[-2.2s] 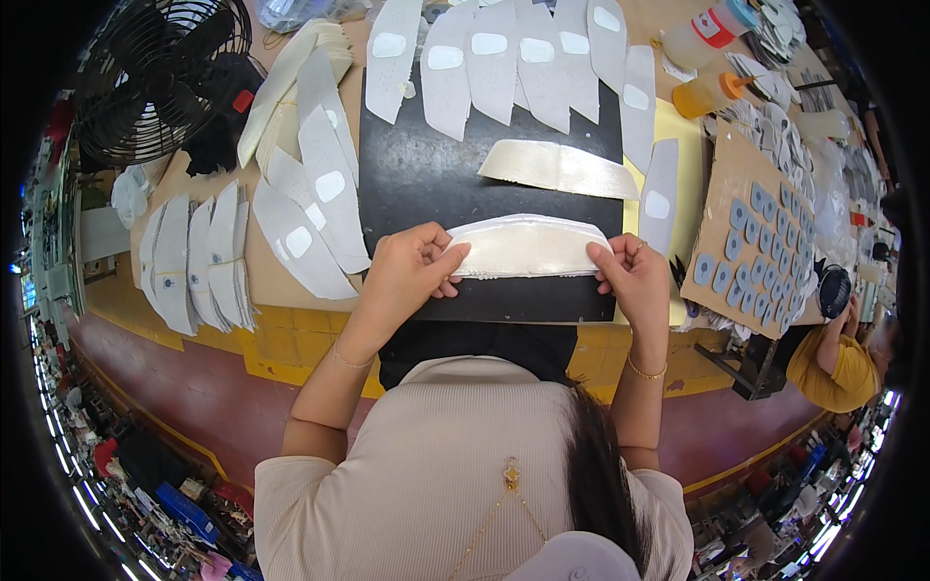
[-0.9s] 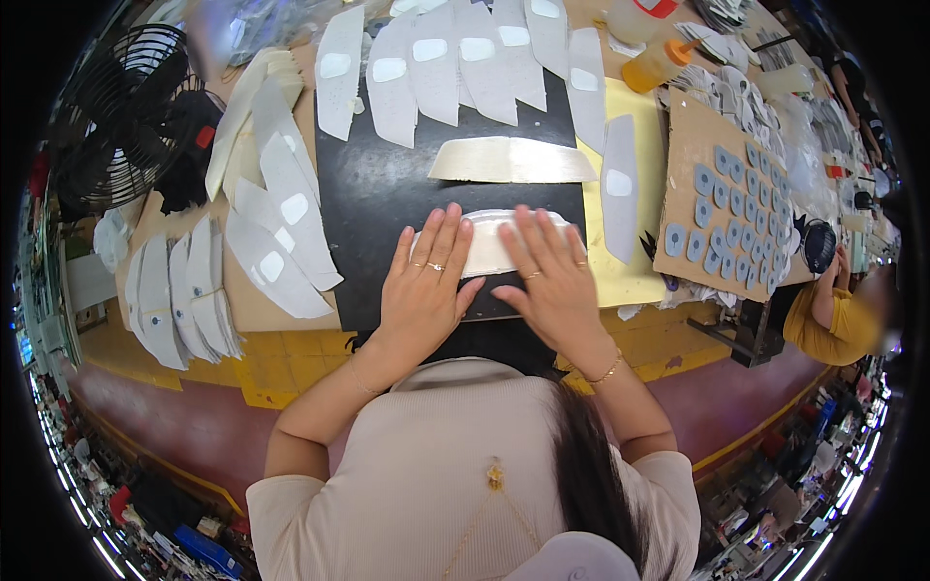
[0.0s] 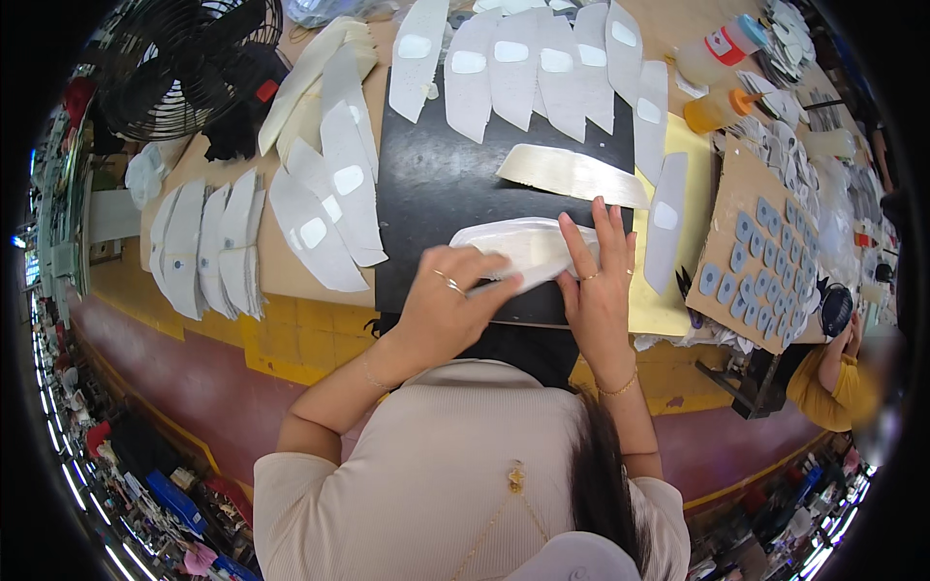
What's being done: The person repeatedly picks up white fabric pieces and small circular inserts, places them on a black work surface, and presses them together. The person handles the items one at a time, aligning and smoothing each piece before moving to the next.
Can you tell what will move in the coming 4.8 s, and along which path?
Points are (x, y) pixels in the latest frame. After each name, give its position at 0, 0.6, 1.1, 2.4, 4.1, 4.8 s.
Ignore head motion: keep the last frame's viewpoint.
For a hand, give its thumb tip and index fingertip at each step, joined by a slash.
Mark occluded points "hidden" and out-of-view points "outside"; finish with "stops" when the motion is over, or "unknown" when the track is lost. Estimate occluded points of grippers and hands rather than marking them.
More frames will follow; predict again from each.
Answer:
glossy cream fabric strip: (573, 173) (729, 240) (671, 228) (716, 245) (537, 262) (536, 256)
light grey fabric piece with white patch: (349, 180) (349, 180) (351, 181) (542, 253) hidden hidden
left hand: (502, 302)/(514, 282) (429, 234)/(404, 211) (367, 239)/(362, 236) (467, 257)/(492, 209) (476, 260)/(463, 216) (478, 252)/(464, 207)
right hand: (558, 269)/(559, 218) (720, 269)/(729, 251) (682, 260)/(686, 242) (733, 278)/(740, 257) (601, 254)/(611, 262) unknown

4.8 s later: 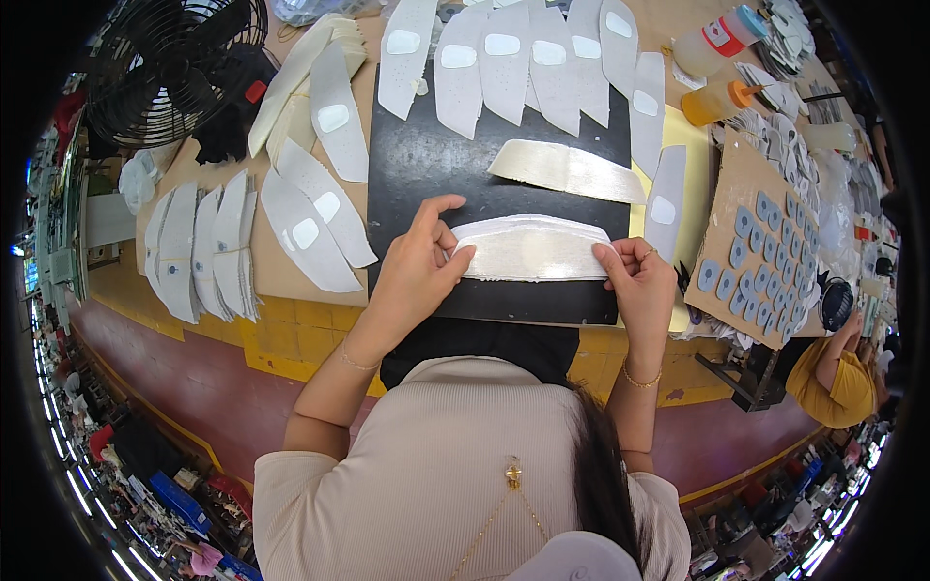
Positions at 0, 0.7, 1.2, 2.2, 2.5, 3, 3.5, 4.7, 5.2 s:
glossy cream fabric strip: (567, 168) (567, 168) (567, 168) (567, 168) (572, 167) (608, 171) (797, 271) (796, 246) (689, 229)
light grey fabric piece with white patch: (403, 48) (403, 48) (403, 48) (403, 48) (403, 48) (403, 48) (404, 45) (559, 265) (523, 247)
left hand: (472, 250)/(456, 204) (468, 252)/(460, 206) (467, 253)/(466, 206) (496, 280)/(490, 219) (337, 172)/(317, 154) (278, 223)/(269, 213) (401, 95)/(379, 80) (524, 240)/(543, 170) (459, 251)/(461, 223)

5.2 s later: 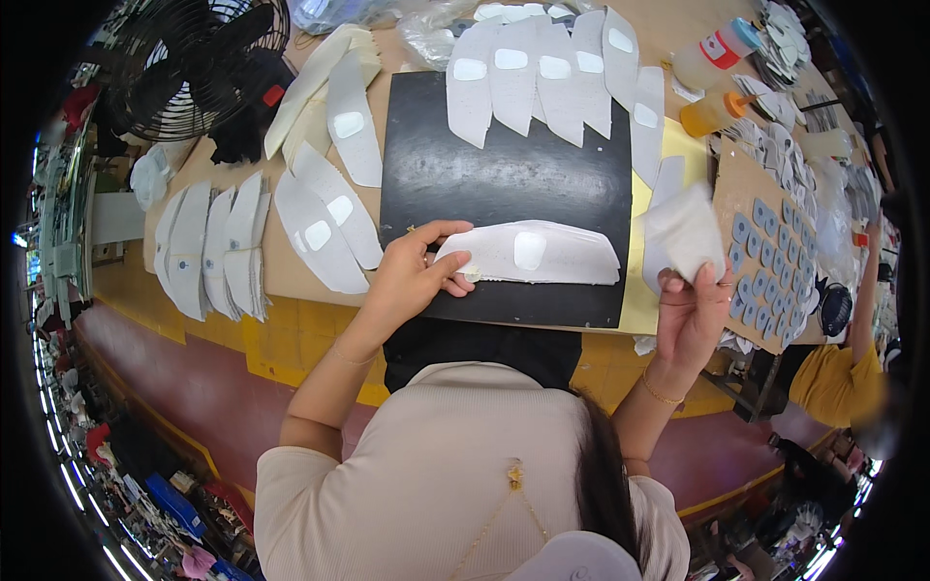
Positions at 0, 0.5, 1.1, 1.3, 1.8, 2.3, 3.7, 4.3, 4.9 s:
glossy cream fabric strip: (686, 232) (535, 273) (528, 252) (528, 253) (528, 254) (527, 254) (546, 252) (530, 248) hidden
left hand: (467, 256)/(469, 229) (454, 275)/(458, 268) (465, 250)/(453, 265) (465, 252)/(452, 267) (466, 254)/(449, 266) (465, 253)/(437, 248) (517, 273)/(512, 205) (511, 281)/(517, 256) (475, 263)/(468, 230)
right hand: (708, 267)/(710, 246) (601, 275)/(602, 267) (595, 243)/(599, 256) (593, 243)/(600, 255) (592, 245)/(598, 259) (589, 248)/(602, 252) (638, 254)/(653, 217) (544, 271)/(547, 234) (623, 198)/(643, 168)

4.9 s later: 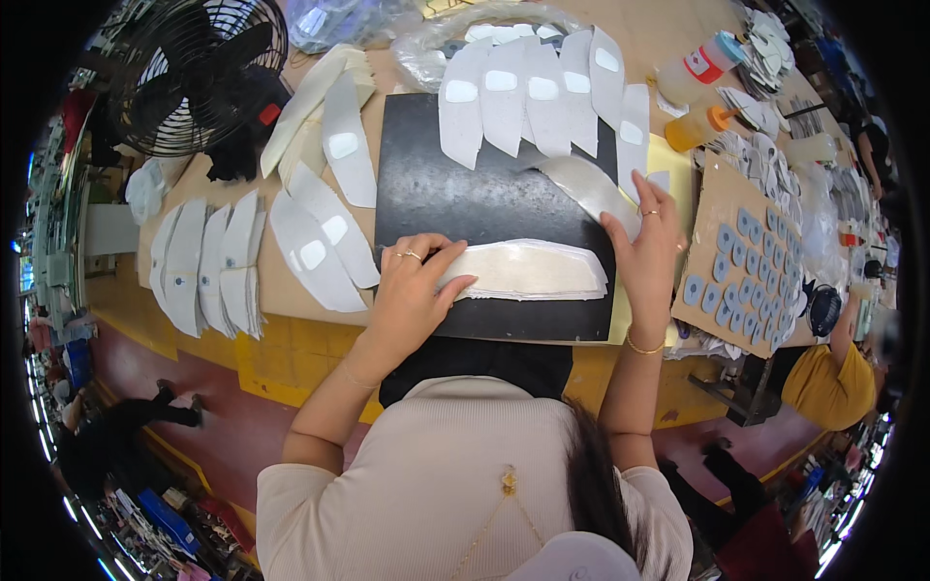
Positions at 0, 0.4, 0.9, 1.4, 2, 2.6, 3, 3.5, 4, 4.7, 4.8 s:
stack of layered cream and white fabric pieces: (523, 270) (515, 274) (525, 270) (519, 279) (423, 89) (415, 108) stops
glossy cream fabric strip: hidden (480, 281) (725, 314) (712, 317) (725, 329) (713, 319) (725, 312) (690, 306) (705, 300) (522, 324) (519, 316)
light grey fabric piece with white patch: (501, 89) (501, 89) (501, 89) (501, 89) (501, 89) (506, 82) (502, 84) (500, 82) (567, 97) (525, 284) (525, 284)
left hand: (468, 281)/(461, 249) (475, 294)/(471, 277) (501, 299)/(507, 228) (507, 302)/(509, 244) (433, 130)/(389, 86) (522, 119)/(493, 93) (496, 111)/(468, 85) (498, 113)/(469, 85) (563, 112)/(580, 68) (474, 320)/(475, 316) (463, 305)/(468, 313)
right hand: (610, 214)/(629, 185) (504, 279)/(494, 260) (738, 316)/(741, 292) (743, 312)/(743, 291) (738, 327)/(746, 313) (738, 315)/(735, 304) (723, 315)/(724, 303) (698, 307)/(701, 295) (715, 300)/(727, 284) (545, 333)/(547, 314) (564, 331)/(568, 314)

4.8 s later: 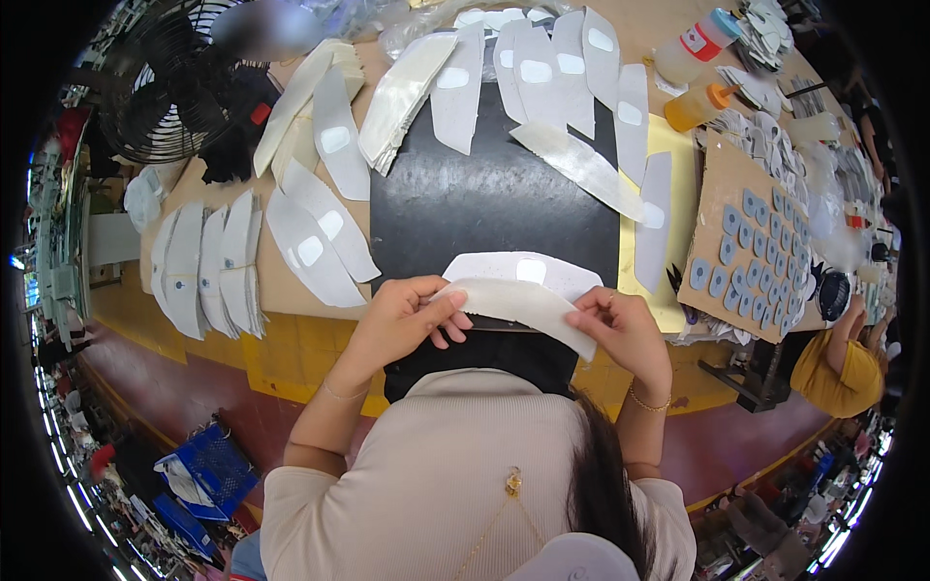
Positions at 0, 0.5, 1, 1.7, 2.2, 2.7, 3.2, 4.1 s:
glossy cream fabric strip: (580, 167) (580, 167) (580, 167) (580, 167) (580, 167) (580, 167) (580, 167) (531, 296)
glossy cream fabric strip: (520, 305) (528, 279) (526, 280) (525, 279) (549, 284) (524, 238) (395, 88) (395, 88)
light grey fabric piece with white patch: (652, 216) (652, 216) (652, 216) (652, 216) (652, 216) (652, 216) (649, 240) (521, 251)
left hand: (463, 295)/(468, 303) (463, 277)/(450, 285) (462, 275)/(445, 285) (459, 279)/(443, 255) (507, 305)/(506, 249) (485, 249)/(480, 227) (515, 140)/(503, 116) (474, 288)/(481, 274)
right hand: (568, 318)/(571, 301) (585, 284)/(592, 265) (581, 285)/(590, 265) (575, 290)/(596, 249) (574, 328)/(608, 279) (632, 289)/(654, 259) (635, 304)/(647, 261) (593, 292)/(595, 251)

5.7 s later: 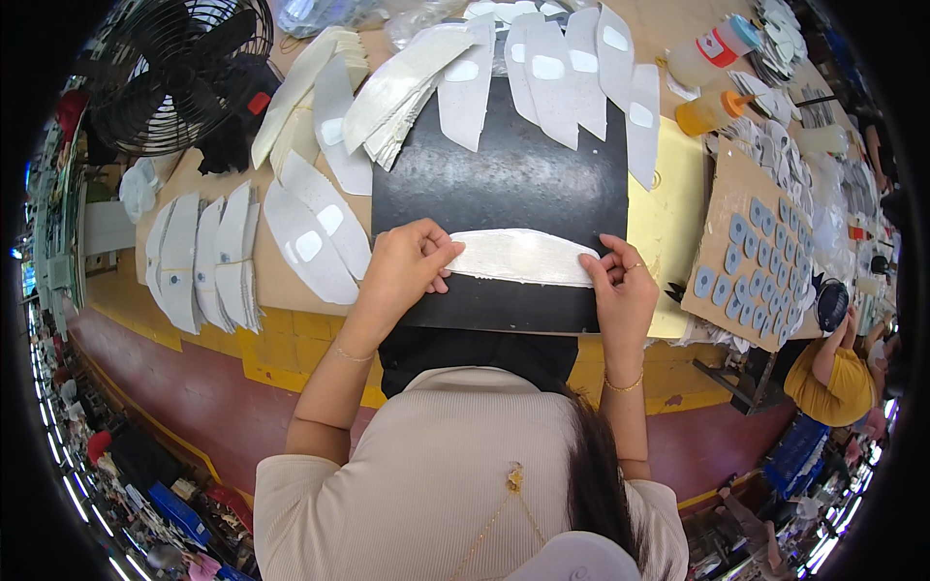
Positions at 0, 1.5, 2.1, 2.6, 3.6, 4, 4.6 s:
glossy cream fabric strip: (523, 257) (541, 250) (390, 69) (355, 78) hidden hidden hidden
glossy cream fabric strip: (403, 81) (403, 81) (403, 81) (403, 81) (403, 81) (403, 81) (423, 56)
matte cream fabric strip: (289, 93) (289, 93) (289, 93) (287, 84) (507, 255) stops
left hand: (463, 242)/(447, 253) (524, 266)/(511, 227) (338, 84)/(322, 80) (254, 124)/(250, 131) (353, 72)/(339, 59) (346, 67)/(342, 59) (410, 113)/(380, 53)
right hand: (586, 259)/(603, 240) (572, 284)/(600, 245) (571, 275)/(584, 245) (564, 272)/(568, 250) (553, 250)/(553, 233) (548, 249)/(547, 233) (547, 249)/(545, 232)

